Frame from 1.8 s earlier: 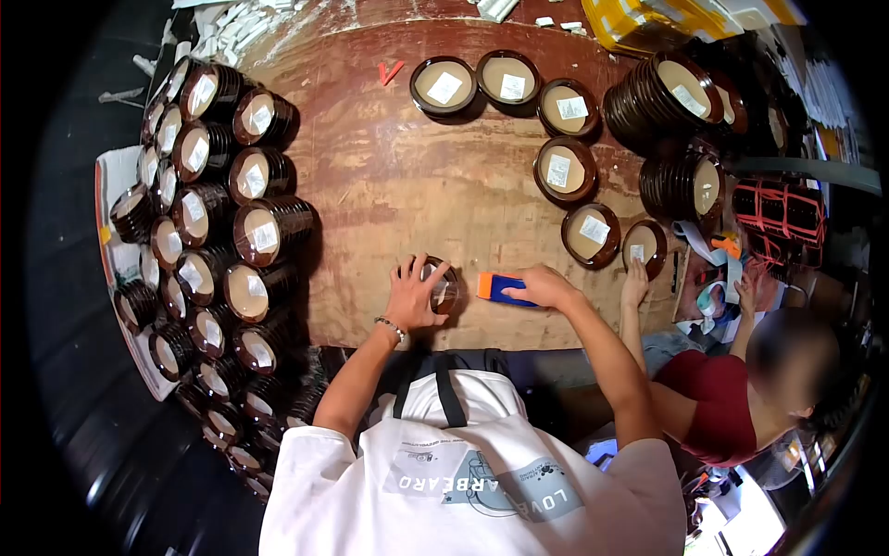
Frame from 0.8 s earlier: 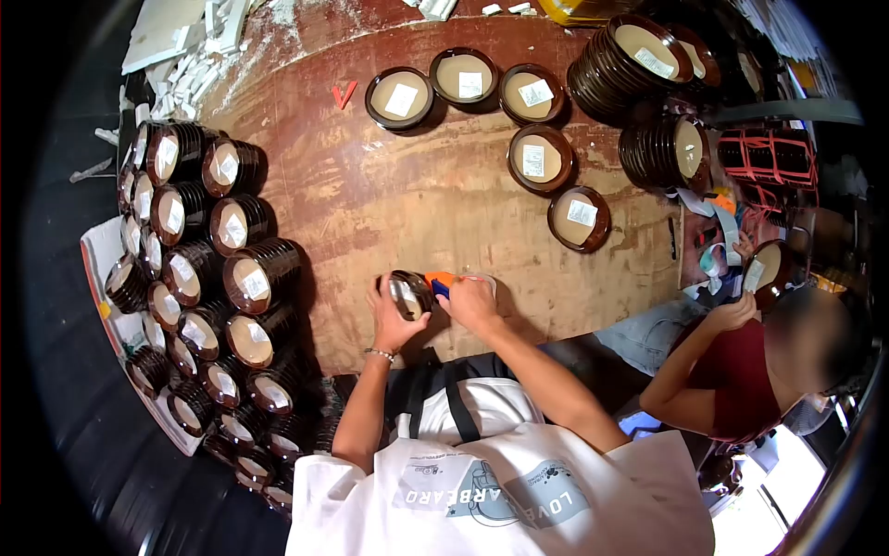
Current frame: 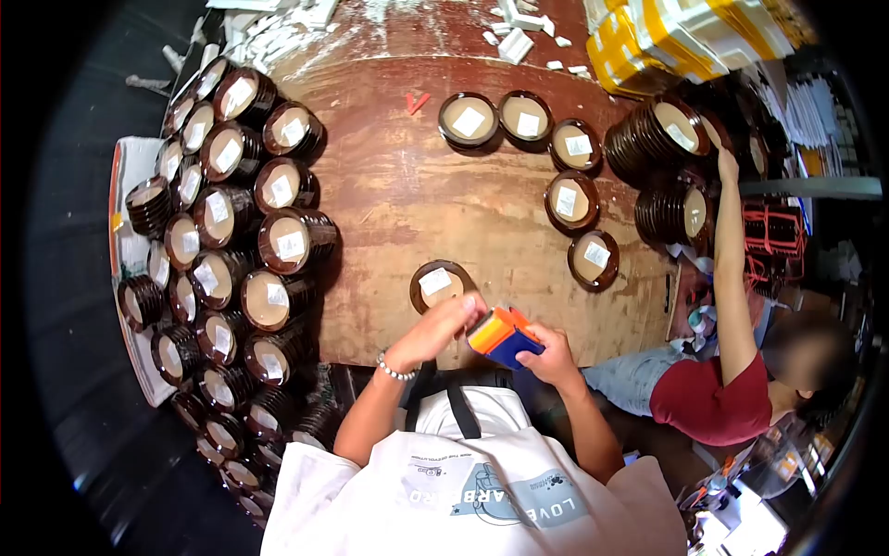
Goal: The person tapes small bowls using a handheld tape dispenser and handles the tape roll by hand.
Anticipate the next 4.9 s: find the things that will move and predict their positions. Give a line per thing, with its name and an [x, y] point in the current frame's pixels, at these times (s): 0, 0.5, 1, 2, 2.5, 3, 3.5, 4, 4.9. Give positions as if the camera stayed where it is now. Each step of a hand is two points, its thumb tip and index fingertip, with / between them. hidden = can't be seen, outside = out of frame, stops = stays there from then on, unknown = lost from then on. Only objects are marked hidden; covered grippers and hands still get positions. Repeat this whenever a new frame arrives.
blue and orange tape dispenser: [504, 339] [519, 419] [525, 481] [556, 353] [499, 331] [486, 340] [488, 331] [499, 292] [430, 249]
small stack of brown bowls: [442, 289] [442, 289] [442, 289] [442, 289] [442, 289] [442, 289] [444, 291] [423, 276] [384, 247]
left hand: [469, 294]/[479, 316] [440, 465]/[458, 449] [415, 527]/[433, 495] [313, 293]/[315, 292] [387, 273]/[389, 274] [410, 274]/[408, 274] [407, 288]/[415, 276] [410, 278]/[421, 280] [401, 252]/[388, 241]
right hand: [510, 351]/[517, 329] [515, 420]/[524, 398] [535, 453]/[535, 453] [564, 361]/[573, 345] [501, 331]/[527, 328] [488, 339]/[510, 335] [491, 332]/[514, 328] [504, 290]/[517, 294] [432, 218]/[421, 233]

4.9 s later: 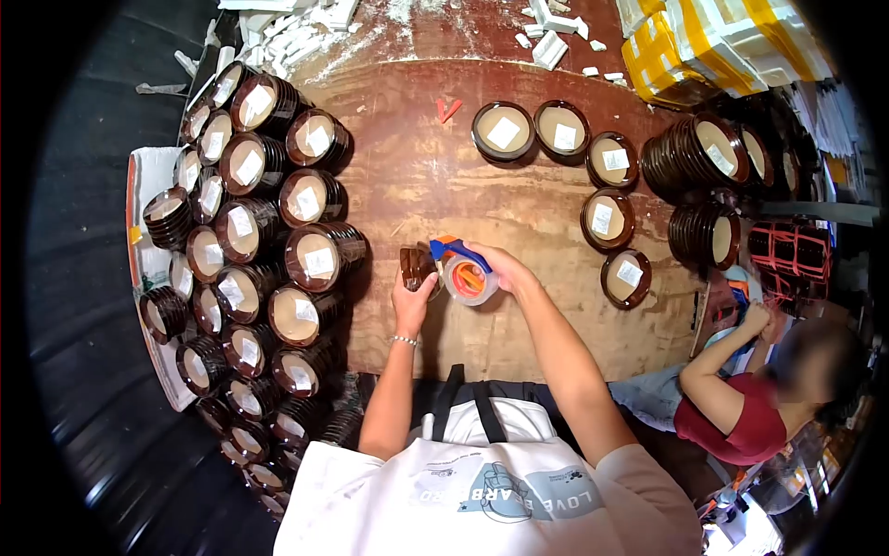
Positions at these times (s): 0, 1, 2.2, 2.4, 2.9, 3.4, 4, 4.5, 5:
blue and orange tape dispenser: [464, 268] [478, 302] [475, 297] [475, 316] [507, 349] [484, 326] [496, 298] [517, 309] [440, 340]
small stack of brown bowls: [417, 267] [441, 293] [445, 285] [436, 281] [440, 306] [443, 309] [445, 310] [424, 314] [435, 428]
left hand: [434, 272]/[420, 260] [434, 290]/[415, 271] [429, 266]/[427, 273] [413, 271]/[435, 272] [420, 308]/[439, 304] [430, 316]/[452, 317] [438, 317]/[450, 314] [426, 328]/[434, 331] [421, 407]/[438, 407]
right hand: [466, 237]/[455, 251] [483, 269]/[467, 282] [478, 282]/[477, 304] [481, 296]/[477, 319] [512, 348]/[524, 347] [483, 324]/[506, 327] [483, 310]/[487, 311] [513, 313]/[531, 311] [455, 350]/[443, 357]

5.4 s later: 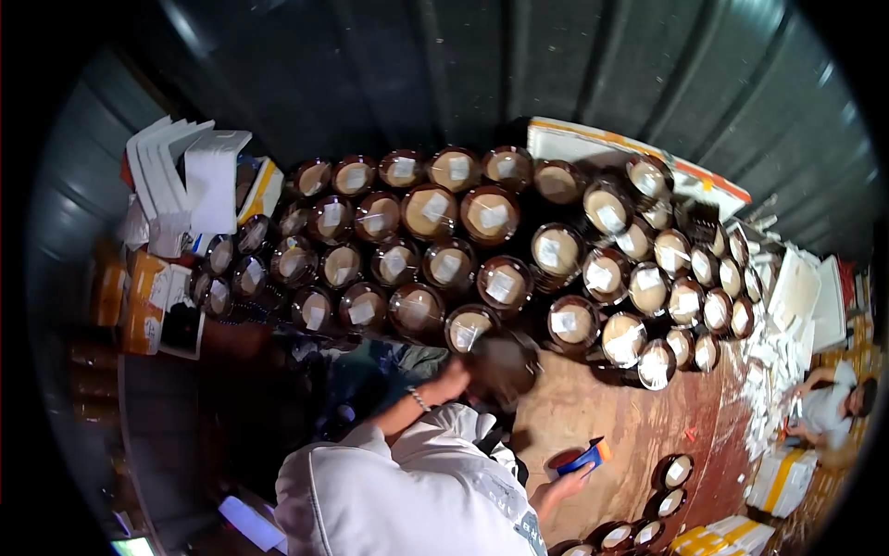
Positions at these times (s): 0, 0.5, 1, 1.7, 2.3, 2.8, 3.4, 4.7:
blue and orange tape dispenser: [583, 460] [593, 439] [575, 461] [569, 476] [490, 534] [535, 541] [584, 503] [607, 500]
small stack of brown bowls: [501, 367] [335, 265] [335, 258] [339, 254] hidden hidden hidden hidden
small stack of brown bowls: [675, 471] [675, 471] [675, 471] [675, 471] [675, 471] [624, 463] [587, 469] [587, 469]
left hand: [477, 366]/[484, 367] [335, 282]/[343, 282] [336, 273]/[344, 269] [393, 292]/[393, 289] [656, 480]/[642, 485] [615, 460]/[622, 451] [606, 472]/[595, 479] [598, 442]/[598, 438]
right hand: [594, 459]/[586, 455] [612, 437]/[601, 433] [598, 461]/[591, 455] [588, 479]/[584, 465] [496, 549]/[497, 539] [540, 549]/[532, 541] [585, 509]/[587, 507] [613, 502]/[606, 510]

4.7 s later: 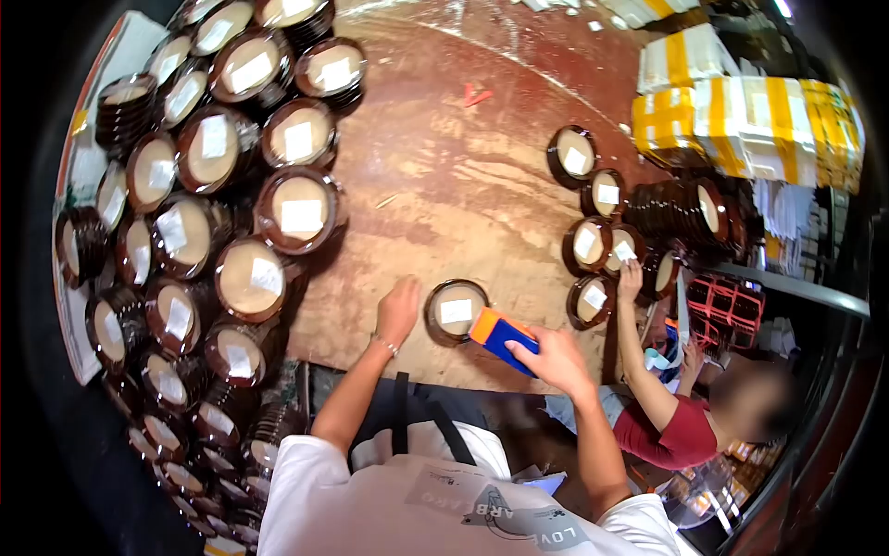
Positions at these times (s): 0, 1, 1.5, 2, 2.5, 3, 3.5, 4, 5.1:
blue and orange tape dispenser: [506, 341] [535, 345] [527, 343] [467, 315] [526, 351] [508, 355] [528, 353] [508, 360] [539, 340]
small stack of brown bowls: [457, 310] [455, 310] [444, 298] [431, 287] [443, 292] [453, 294] [459, 304] [464, 303] [454, 301]
left hand: [420, 285]/[416, 278] [440, 301]/[431, 295] [436, 290]/[430, 283] [424, 286]/[426, 290] [434, 309]/[414, 294] [494, 292]/[479, 284] [472, 264]/[461, 260] [436, 315]/[438, 318] [425, 295]/[427, 280]
right hand: [511, 342]/[524, 334] [542, 348]/[546, 342] [530, 343]/[535, 344] [458, 319]/[474, 319] [531, 350]/[534, 353] [514, 356]/[514, 362] [531, 359]/[533, 348] [519, 369]/[518, 349] [545, 338]/[547, 332]

